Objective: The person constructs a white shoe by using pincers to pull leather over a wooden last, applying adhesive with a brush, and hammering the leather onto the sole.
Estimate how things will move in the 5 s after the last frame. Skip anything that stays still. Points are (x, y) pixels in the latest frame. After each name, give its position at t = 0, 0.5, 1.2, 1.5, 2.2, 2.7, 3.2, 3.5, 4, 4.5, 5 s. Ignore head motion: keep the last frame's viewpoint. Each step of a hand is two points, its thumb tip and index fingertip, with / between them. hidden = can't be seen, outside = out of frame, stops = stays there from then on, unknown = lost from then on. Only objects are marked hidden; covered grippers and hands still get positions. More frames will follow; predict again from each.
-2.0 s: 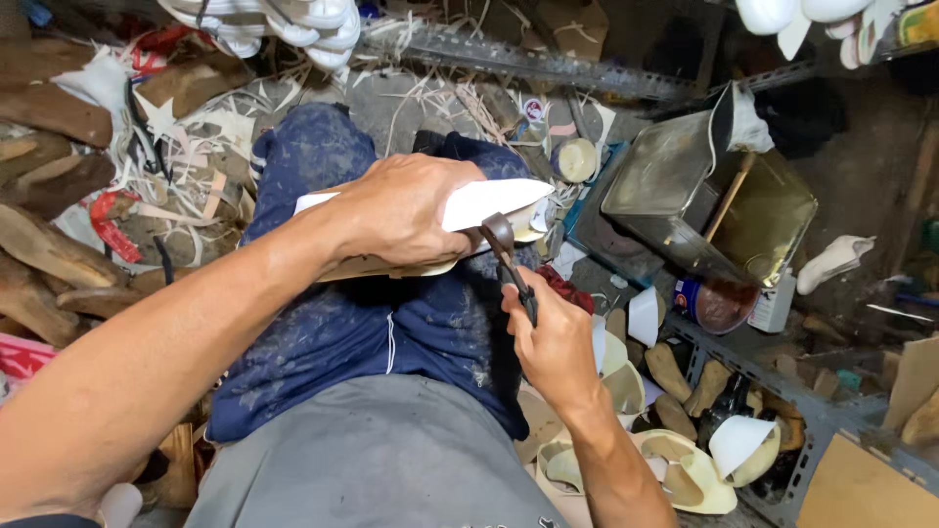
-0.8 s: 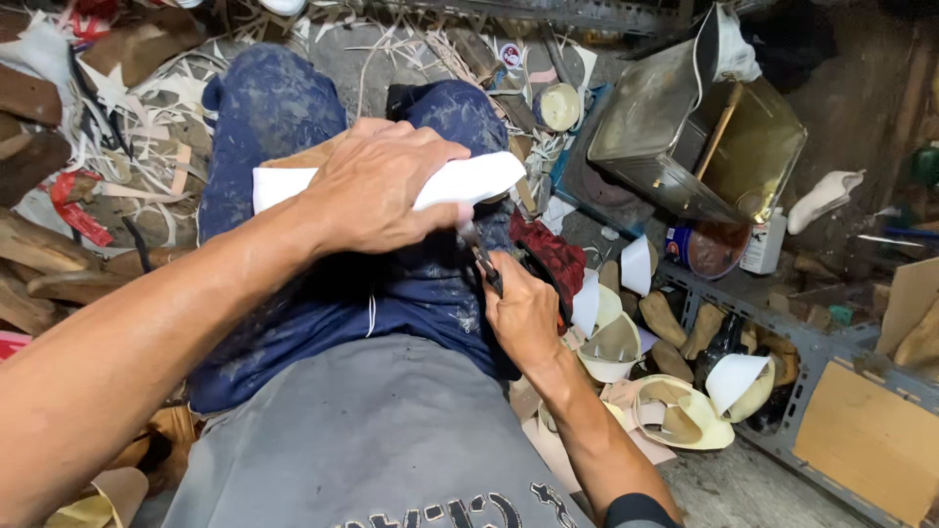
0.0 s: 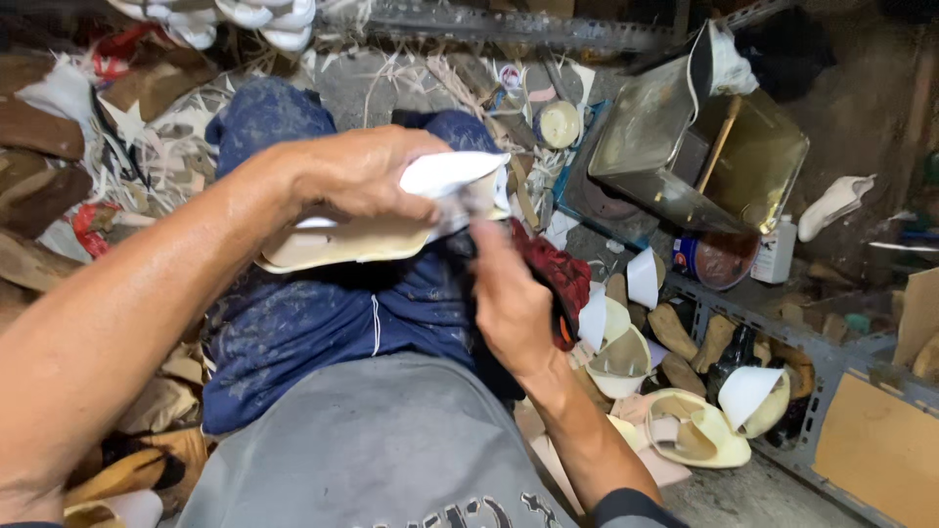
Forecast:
white leather shoe upper: (437, 176) (452, 249) (372, 293) (350, 265) (373, 246) (374, 249) (365, 269) (367, 267) (366, 275) (366, 269) (301, 155)
wooden shoe last: (359, 235) (339, 228) (324, 275) (325, 173) (356, 169) (365, 170) (367, 198) (370, 199) (373, 209) (372, 199) (333, 247)
metal pincers: (478, 220) (569, 251) (543, 287) (500, 296) (514, 270) (514, 268) (511, 271) stops
left hand: (453, 236)/(463, 197) (452, 299)/(463, 234) (211, 347)/(3, 205) (284, 215)/(363, 168) (302, 185)/(378, 158) (305, 183)/(387, 159) (309, 197)/(402, 165) (311, 201)/(400, 163) (323, 211)/(417, 175) (319, 208)/(409, 184) (242, 197)/(316, 143)
right hand: (481, 270)/(473, 231) (539, 275)/(538, 254) (507, 314)/(506, 300) (498, 301)/(476, 307) (514, 277)/(493, 282) (512, 277)/(492, 283) (507, 277)/(486, 284) stops

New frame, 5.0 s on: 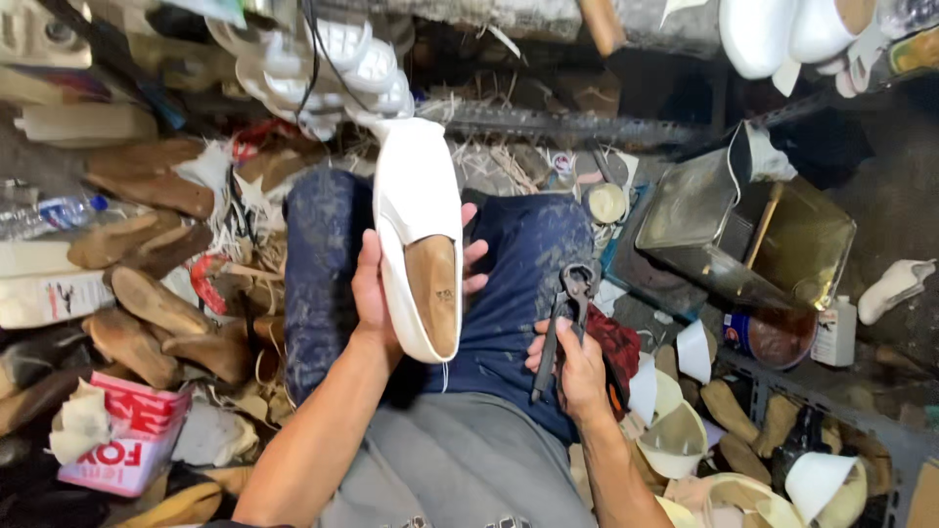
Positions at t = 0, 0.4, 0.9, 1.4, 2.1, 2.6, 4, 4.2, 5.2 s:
white leather shoe upper: (417, 213) (442, 231) (443, 229) (443, 228) (448, 234) (452, 242) (449, 230) (452, 232) (535, 290)
wooden shoe last: (431, 286) (449, 293) (448, 293) (448, 292) (451, 299) (450, 310) (452, 297) (458, 297) (538, 308)
metal pincers: (565, 321) (568, 321) (569, 322) (569, 322) (570, 322) (569, 322) (569, 321) (567, 322) (583, 366)
left hand: (371, 243)/(427, 205) (394, 243)/(461, 219) (392, 239)/(462, 218) (415, 268)/(463, 220) (419, 274)/(469, 224) (394, 247)/(476, 227) (397, 243)/(467, 219) (410, 250)/(475, 224) (538, 331)/(519, 277)
right hand: (564, 327)/(541, 333) (566, 328)/(543, 333) (568, 328)/(546, 333) (568, 327)/(546, 333) (568, 327)/(547, 333) (567, 327)/(546, 333) (567, 327)/(546, 333) (564, 332)/(542, 346) (593, 409)/(581, 389)

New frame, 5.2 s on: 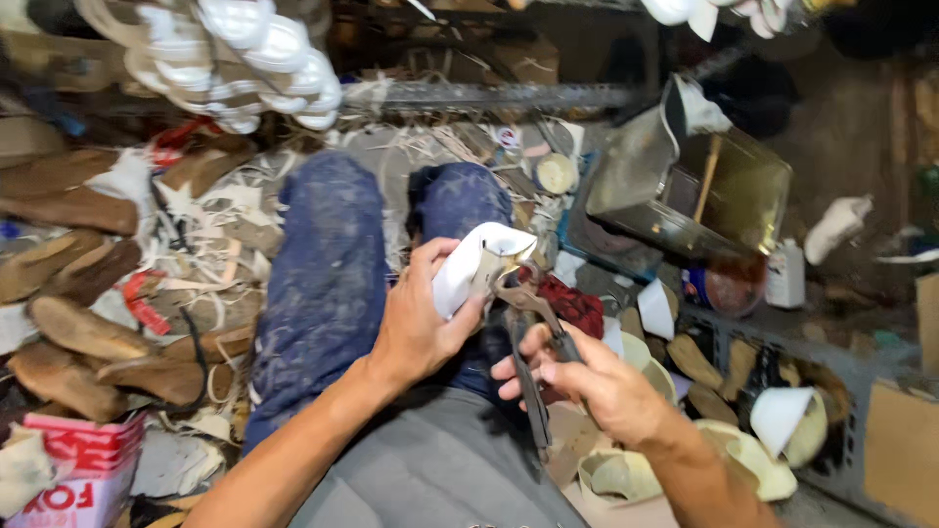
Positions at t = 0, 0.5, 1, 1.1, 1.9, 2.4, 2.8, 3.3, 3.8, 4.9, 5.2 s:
white leather shoe upper: (472, 264) (476, 274) (407, 225) (403, 224) (406, 242) (412, 242) (412, 242) (420, 247) (421, 245) (424, 235) (423, 262)
wooden shoe last: (477, 282) (476, 295) (414, 280) (411, 278) (407, 282) (413, 284) (406, 289) (411, 283) (415, 282) (423, 283) (421, 311)
metal pincers: (528, 334) (541, 333) outside (563, 8) hidden hidden hidden hidden hidden hidden hidden
left hand: (480, 306)/(454, 252) (480, 315)/(467, 252) (424, 293)/(381, 233) (418, 298)/(368, 254) (380, 273)/(376, 275) (375, 261)/(378, 275) (396, 258)/(374, 250) (377, 265)/(367, 254) (388, 255)/(355, 209) (438, 248)/(417, 210) (439, 279)/(417, 220)
right hand: (541, 376)/(529, 358) (550, 370)/(550, 362) (569, 31)/(552, 16) (569, 73)/(554, 64) (437, 262)/(445, 259) (461, 248)/(468, 255) (410, 234)/(459, 178) (421, 254)/(465, 196) (436, 256)/(473, 193) (420, 168)/(430, 170) (415, 237)/(415, 214)

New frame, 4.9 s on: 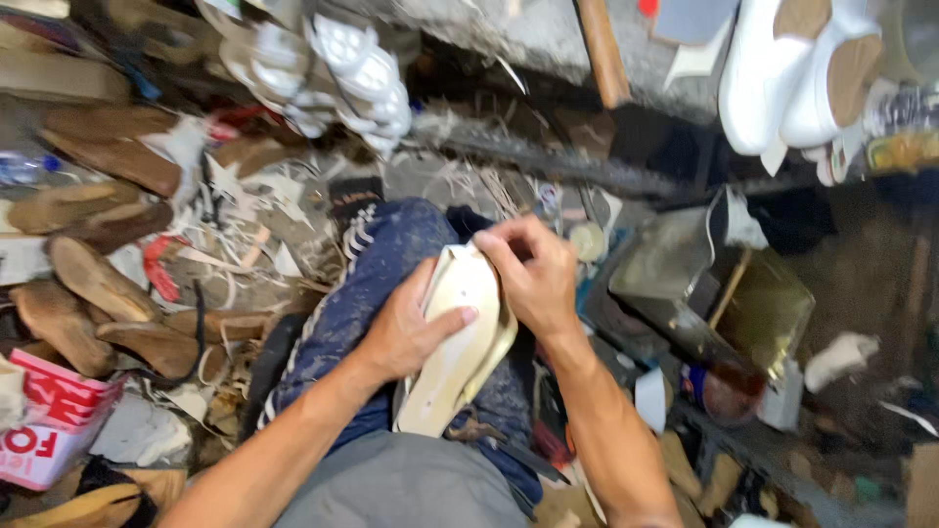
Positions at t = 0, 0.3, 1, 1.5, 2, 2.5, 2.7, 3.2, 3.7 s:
white leather shoe upper: (467, 301) (459, 342) (481, 382) (488, 345) (476, 356) (462, 376) (490, 418) (518, 424) (473, 456)
wooden shoe last: (452, 345) (445, 374) (454, 397) (472, 352) (431, 364) (383, 380) (357, 442) (336, 443) (344, 506)
left hand: (476, 317)/(463, 269) (472, 350)/(463, 283) (479, 380)/(505, 350) (493, 405)/(461, 326) (438, 349)/(427, 290) (390, 383)/(401, 315) (344, 437)/(395, 359) (344, 437)/(386, 415) outside/(417, 495)
right hand: (481, 238)/(490, 242) (464, 312)/(470, 289) (531, 328)/(505, 302) (539, 312)/(537, 274) (508, 354)/(531, 292) (537, 342)/(519, 309) (543, 333)/(517, 296) (555, 347)/(551, 342) (481, 456)/(473, 445)

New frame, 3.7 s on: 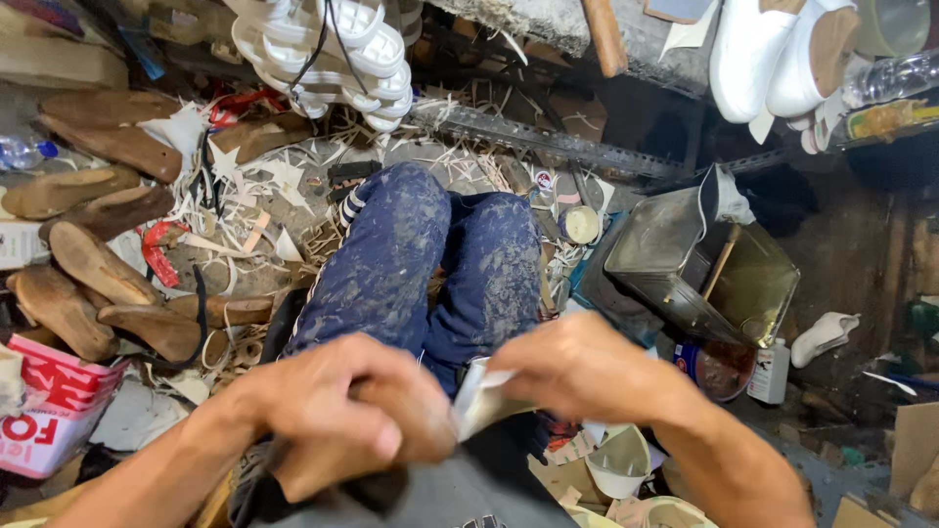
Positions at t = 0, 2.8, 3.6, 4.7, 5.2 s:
white leather shoe upper: (491, 396) hidden outside stops
cream-lined shoe upper: hidden (83, 506) (389, 334) (353, 364) (353, 364)
rectangular metal tin: hidden hidden outside (241, 103) (410, 275)
green plastic bag cover: hidden hidden outside (234, 63) (428, 227)
left hand: (393, 455)/(442, 427) (72, 519)/(47, 514) outside (215, 167)/(228, 157) (534, 383)/(542, 350)
right hand: (499, 396)/(491, 386) (562, 230)/(559, 192) (448, 387)/(425, 366) (495, 322)/(501, 271) (566, 305)/(565, 258)

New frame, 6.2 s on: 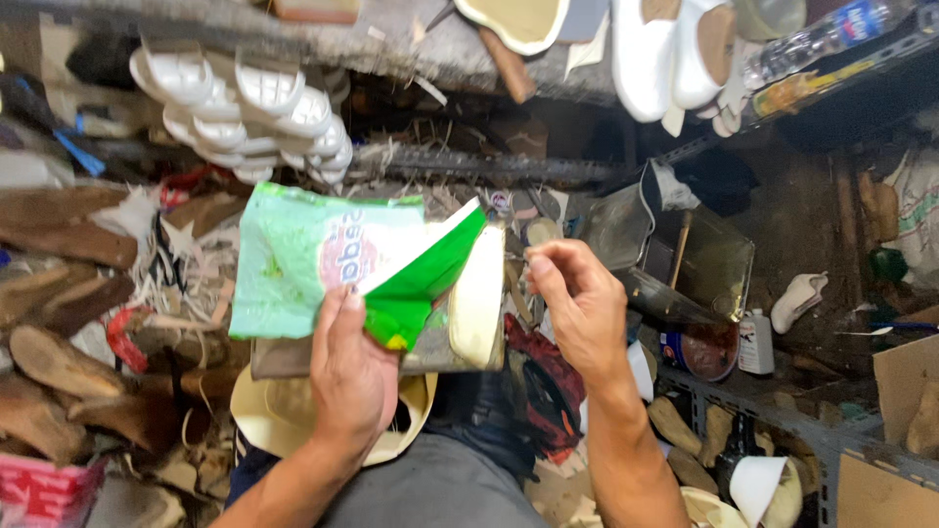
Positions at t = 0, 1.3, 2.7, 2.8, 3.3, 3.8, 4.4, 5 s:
cream-lined shoe upper: (301, 414) (301, 414) (301, 414) (327, 392) (330, 382) (318, 376) (353, 477) (358, 465)
rectangular metal tin: (374, 323) (342, 333) (279, 301) (250, 281) outside outside (127, 63) (127, 63)
green plastic bag cover: (352, 267) (338, 256) (243, 268) (193, 247) outside outside hidden hidden
cream stiffener piece: (477, 301) (509, 290) hidden hidden hidden hidden (424, 367) hidden
left hand: (355, 307)/(369, 282) (363, 295)/(383, 303) (158, 324)/(190, 300) (124, 329)/(155, 299) outside outside/(22, 9) (383, 438)/(392, 432) (363, 437)/(369, 412)
right hand: (534, 271)/(524, 266) (536, 306)/(549, 267) (409, 376)/(438, 302) (408, 389)/(426, 324) (418, 368)/(441, 350) (418, 353)/(424, 351) (394, 405)/(381, 387) (422, 386)/(418, 358)

